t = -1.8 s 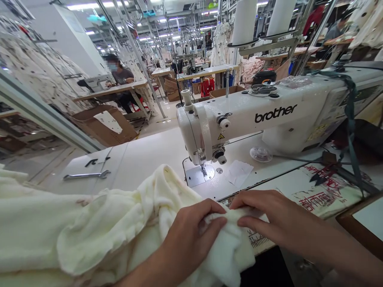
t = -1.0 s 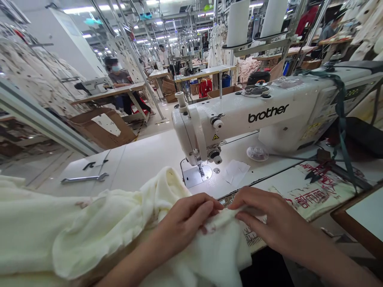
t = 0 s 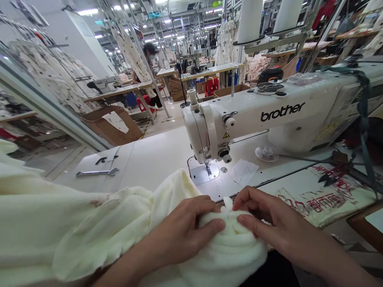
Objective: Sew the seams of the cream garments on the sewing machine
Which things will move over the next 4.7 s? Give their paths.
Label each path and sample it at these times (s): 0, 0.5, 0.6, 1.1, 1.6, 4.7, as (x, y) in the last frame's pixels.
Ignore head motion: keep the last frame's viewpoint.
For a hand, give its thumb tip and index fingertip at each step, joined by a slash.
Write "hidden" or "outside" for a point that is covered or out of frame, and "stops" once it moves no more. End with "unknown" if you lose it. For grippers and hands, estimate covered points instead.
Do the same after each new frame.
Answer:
cream fleece garment with ruffled collar: (123, 230) (124, 226) (124, 225) (129, 227) (138, 224) hidden
left hand: (225, 221)/(218, 232) (225, 216)/(225, 232) (224, 219)/(225, 226) (248, 237)/(236, 231) (239, 225)/(237, 225) unknown
right hand: (238, 216)/(236, 216) (235, 214)/(242, 226) (241, 213)/(243, 228) (252, 220)/(247, 223) (256, 228)/(248, 227) (228, 178)/(218, 172)

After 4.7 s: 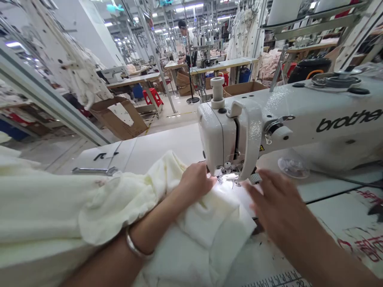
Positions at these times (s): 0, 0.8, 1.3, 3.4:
right hand: (249, 197)/(236, 188) (246, 199)/(228, 204) (241, 201)/(233, 209) outside

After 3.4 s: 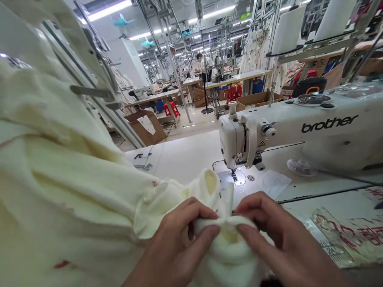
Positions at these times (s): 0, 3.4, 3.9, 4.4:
cream fleece garment with red print: hidden hidden (167, 258) (177, 196)

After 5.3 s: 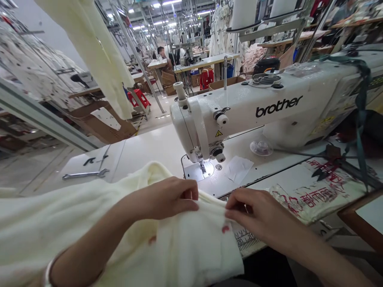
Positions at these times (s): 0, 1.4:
cream fleece garment with red print: (129, 231) (118, 225)
left hand: (198, 206)/(192, 207) (214, 207)/(213, 208)
right hand: (231, 210)/(233, 218) (226, 206)/(226, 203)

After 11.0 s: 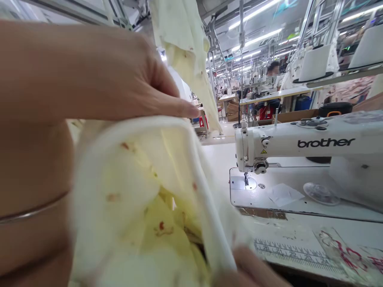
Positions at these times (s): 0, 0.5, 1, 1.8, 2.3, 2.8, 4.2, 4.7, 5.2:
cream fleece garment with red print: (156, 207) (180, 180) (196, 182) (206, 177) (210, 176) (206, 179) (197, 172) (194, 176) (192, 175)
right hand: (230, 249)/(213, 242) (288, 238)/(273, 230) (284, 229)/(279, 233) (271, 207)/(273, 207) (266, 202)/(270, 203) (267, 206)/(265, 205) unknown

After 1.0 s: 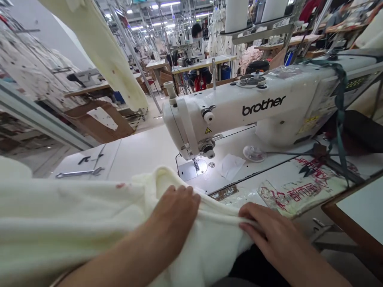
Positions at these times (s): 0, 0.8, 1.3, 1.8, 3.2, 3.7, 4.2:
cream fleece garment with red print: (117, 223) (134, 208) (140, 204) (134, 210) (121, 195) (116, 206) (111, 206)
right hand: (245, 218)/(241, 224) (230, 201)/(232, 204) (224, 200)/(228, 200) (227, 206)/(224, 202) unknown

